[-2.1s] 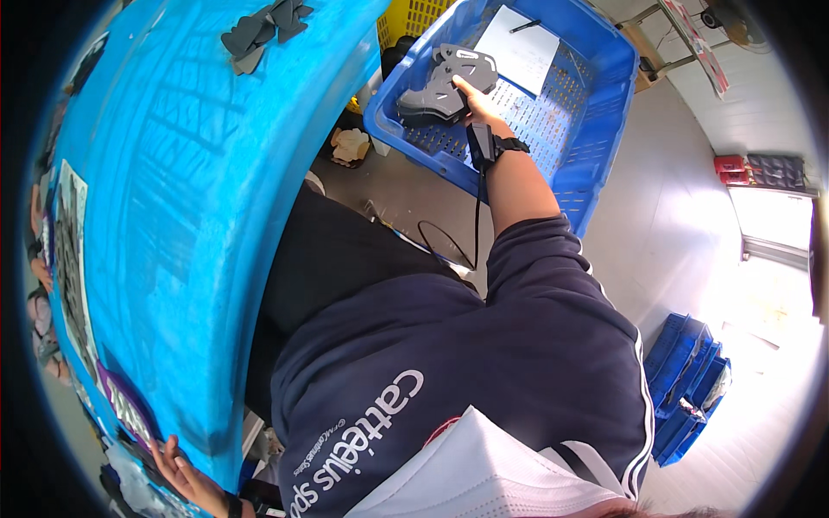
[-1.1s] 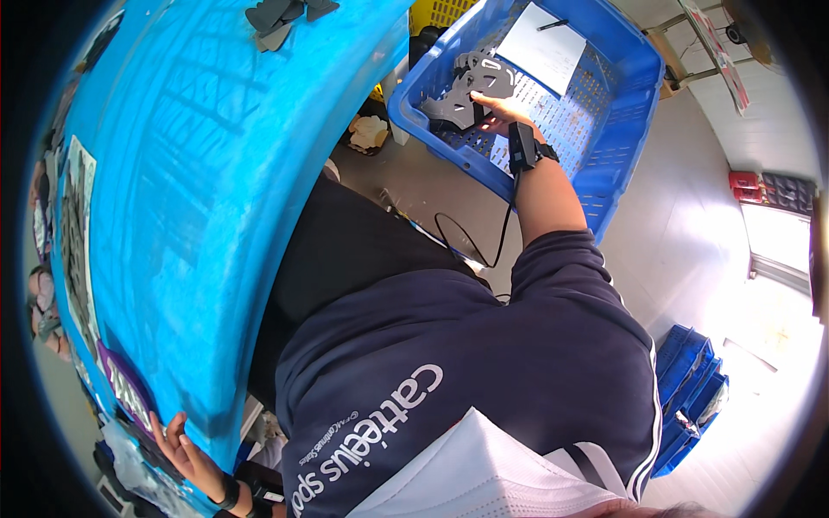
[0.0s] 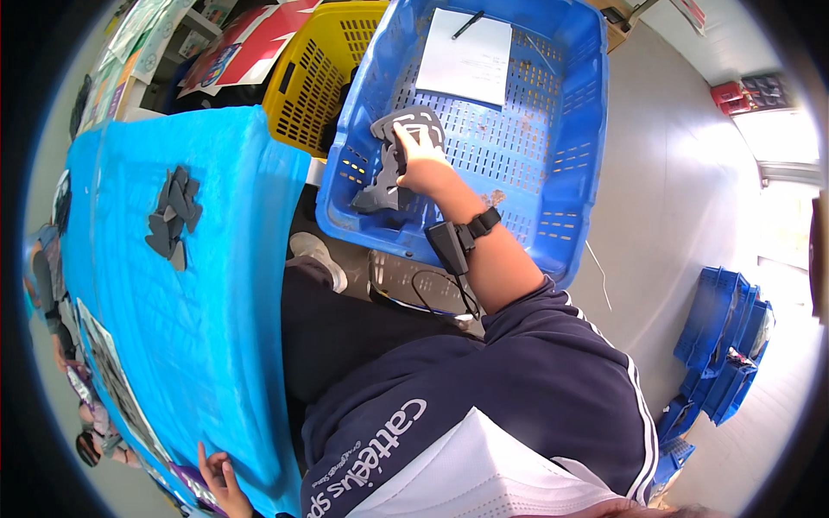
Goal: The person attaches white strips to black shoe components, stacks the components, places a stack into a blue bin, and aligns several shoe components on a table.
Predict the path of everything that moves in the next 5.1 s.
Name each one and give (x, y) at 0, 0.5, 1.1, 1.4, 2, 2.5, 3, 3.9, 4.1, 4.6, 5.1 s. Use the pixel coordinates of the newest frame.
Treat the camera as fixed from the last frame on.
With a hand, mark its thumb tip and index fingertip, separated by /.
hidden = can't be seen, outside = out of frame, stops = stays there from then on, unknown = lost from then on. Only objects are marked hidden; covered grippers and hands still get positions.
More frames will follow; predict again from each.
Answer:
stack of black shoe components: (394, 162) (396, 159) (399, 160) (398, 159) (397, 160) (395, 163) (393, 183) stops
left hand: (227, 462)/(205, 446) (220, 458)/(196, 437) (225, 460)/(202, 441) (221, 458)/(198, 438) (228, 461)/(204, 440) (233, 464)/(207, 444) (267, 502)/(241, 492) outside outside (149, 469)/(134, 465) (141, 408)/(141, 413)
right hand: (400, 185)/(398, 124) (402, 178)/(400, 127) (394, 164)/(388, 137) (392, 161)/(386, 140) (391, 162)/(385, 142) (394, 154)/(387, 133) (385, 134)/(382, 107) (195, 285)/(137, 264) (187, 329)/(144, 312) (207, 387)/(187, 380) (211, 393)/(194, 387)

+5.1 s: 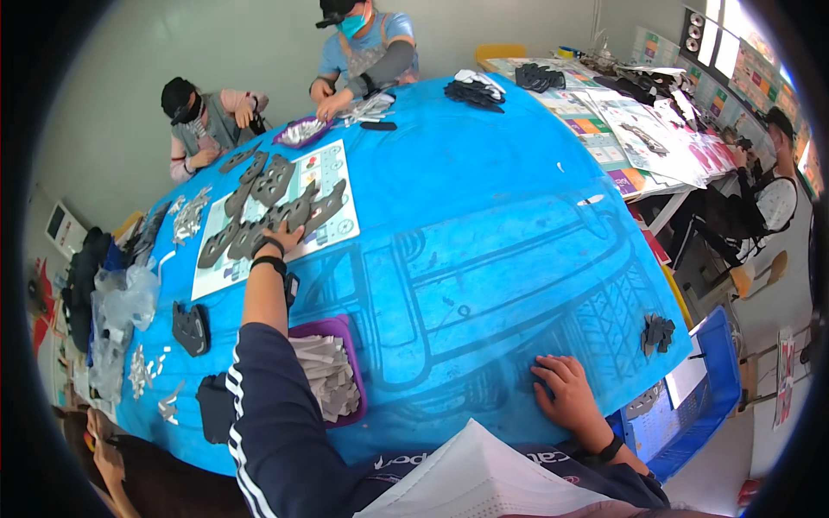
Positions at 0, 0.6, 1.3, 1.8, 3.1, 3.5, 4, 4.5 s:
black and gray shoe component with logo: (290, 214) (330, 223) (330, 220) (361, 224) (551, 282) (554, 270) (569, 278) (533, 244)
gray shoe component with cutouts: (249, 238) (280, 247) (277, 246) (306, 246) (496, 293) (497, 283) (505, 276) (505, 276)
gray shoe component with cutouts: (325, 207) (375, 218) (373, 213) (406, 211) (614, 282) (607, 279) (611, 307) (611, 307)
left hand: (303, 228)/(284, 221) (354, 260)/(324, 227) (346, 246)/(326, 230) (370, 246)/(360, 232) (389, 429)/(399, 434) (523, 392)/(524, 356) (558, 314)/(547, 283) (527, 268)/(521, 267)
right hand: (539, 387)/(537, 370) (520, 369)/(518, 323) (403, 244)/(406, 230) (403, 245)/(405, 219) (577, 278)/(610, 249) (589, 269)/(604, 247) (591, 267)/(587, 256) (568, 282)/(564, 264)

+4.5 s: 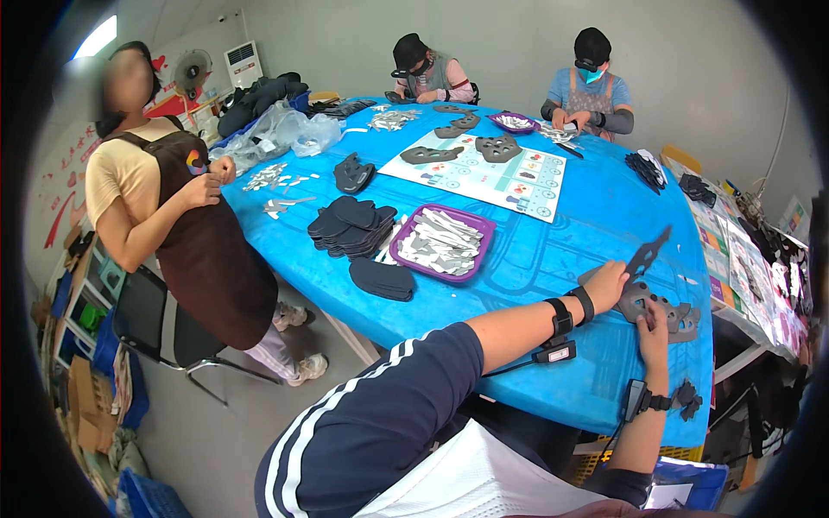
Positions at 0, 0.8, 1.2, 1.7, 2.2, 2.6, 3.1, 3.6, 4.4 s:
black and gray shoe component with logo: (637, 263) (552, 335) (567, 331) (599, 311) (611, 305) (620, 318) (643, 324) stops
left hand: (627, 274)/(622, 273) (535, 361)/(545, 345) (476, 387)/(497, 374) (449, 430)/(451, 424) (467, 385)/(467, 381) (452, 417)/(457, 405) (398, 271)/(402, 249) (429, 261)/(434, 256) (424, 235)/(429, 227)
right hand: (644, 315)/(648, 302) (599, 371)/(599, 352) (594, 375)/(603, 360) (609, 366)/(610, 357) (614, 358)/(612, 353) (619, 365)/(617, 362) (634, 377)/(648, 365) (631, 383)/(644, 370) (630, 383)/(641, 370)

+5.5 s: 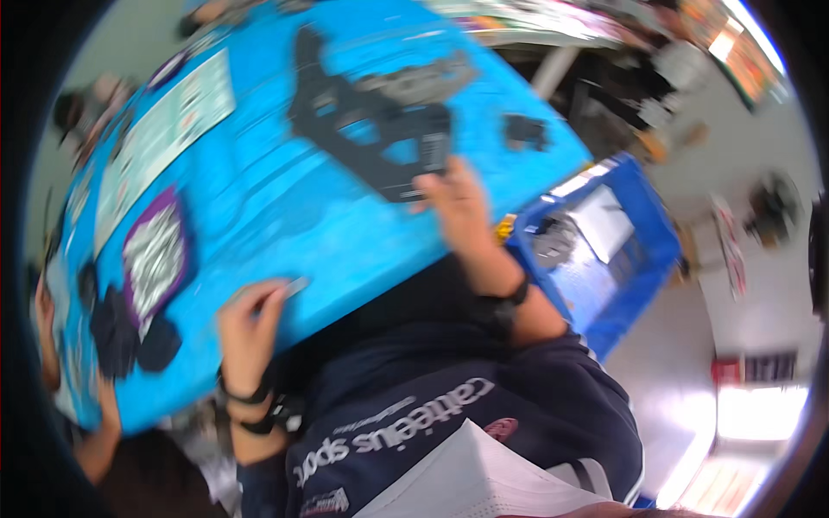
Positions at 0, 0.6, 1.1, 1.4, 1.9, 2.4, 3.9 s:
black and gray shoe component with logo: (363, 132) (352, 259) (308, 262) (307, 261) (309, 260) (298, 267) (318, 145)
small gray strip: (297, 285) (261, 287) (274, 289) (281, 290) (291, 292) (262, 291) hidden
left hand: (266, 294)/(267, 289) (259, 319)/(217, 260) (276, 313)/(258, 316) (277, 315)/(260, 313) (279, 313)/(263, 310) (263, 301)/(243, 297) (134, 225)/(134, 218)
right hand: (418, 179)/(417, 160) (424, 207)/(415, 166) (354, 234)/(349, 187) (351, 244)/(350, 184) (353, 241)/(357, 183) (367, 235)/(382, 198) (382, 180)/(387, 164)

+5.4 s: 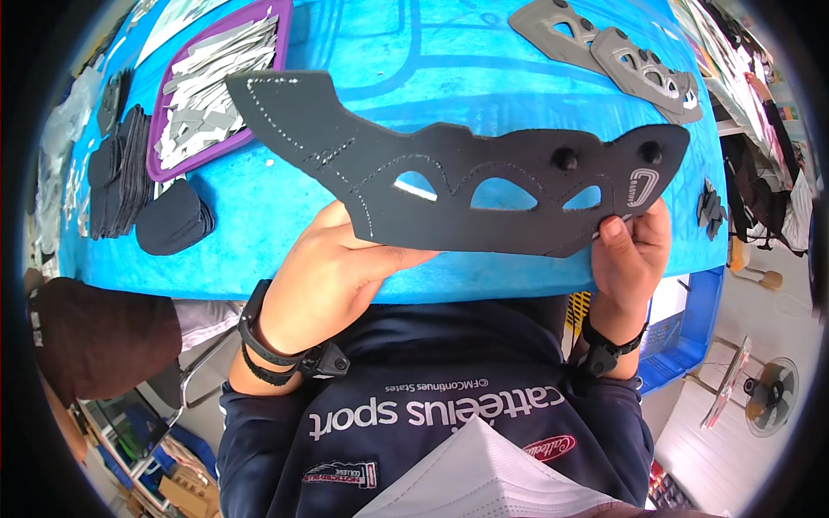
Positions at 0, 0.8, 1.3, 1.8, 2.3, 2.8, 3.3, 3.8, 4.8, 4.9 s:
black and gray shoe component with logo: (479, 188) (425, 250) (416, 245) (416, 242) (413, 246) (417, 239) (424, 257) (478, 275) (438, 275) (435, 271)
long white and gray strip: (417, 190) (426, 250) (418, 251) (417, 252) (418, 253) (419, 250) (426, 269) (484, 297) (440, 294) (439, 292)
left hand: (399, 263)/(427, 252) (371, 292)/(345, 283) (356, 272)/(343, 259) (347, 264)/(341, 251) (352, 262)/(342, 250) (358, 258)/(345, 245) (392, 300)/(350, 270) (349, 325)/(336, 307) (402, 323)/(389, 263) (394, 318)/(371, 244)
right hand: (603, 225)/(620, 186) (540, 207)/(559, 222) (533, 218)/(551, 224) (534, 221)/(550, 227) unknown

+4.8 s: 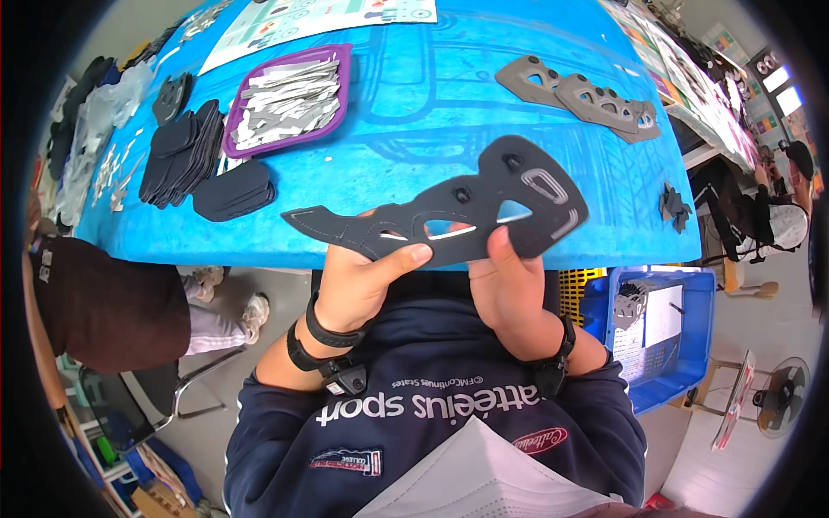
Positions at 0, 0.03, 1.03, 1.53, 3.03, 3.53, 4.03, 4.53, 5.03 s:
black and gray shoe component with logo: (447, 223) (445, 220) (452, 195) (442, 208) (430, 189) stops
long white and gray strip: (448, 233) (448, 232) (469, 196) (458, 210) hidden hidden hidden hidden hidden
black and white oval fabric pad: (232, 190) (232, 190) (232, 190) (235, 193) (438, 220) (436, 216) (434, 217) (434, 211) (435, 202)
left hand: (421, 252)/(415, 212) (416, 247)/(404, 199) (242, 211)/(238, 156) (233, 228)/(231, 169) (387, 247)/(391, 213) (385, 239)/(391, 208) (382, 241)/(390, 211) (380, 237)/(387, 213) (395, 244)/(418, 199)
right hand: (487, 233)/(489, 212) (492, 231)/(492, 211) (452, 255)/(446, 214) (487, 239)/(504, 164) (494, 256)/(490, 224) (489, 255)/(485, 220) (489, 252)/(489, 220) (486, 244)/(487, 217) (450, 246)/(446, 202)

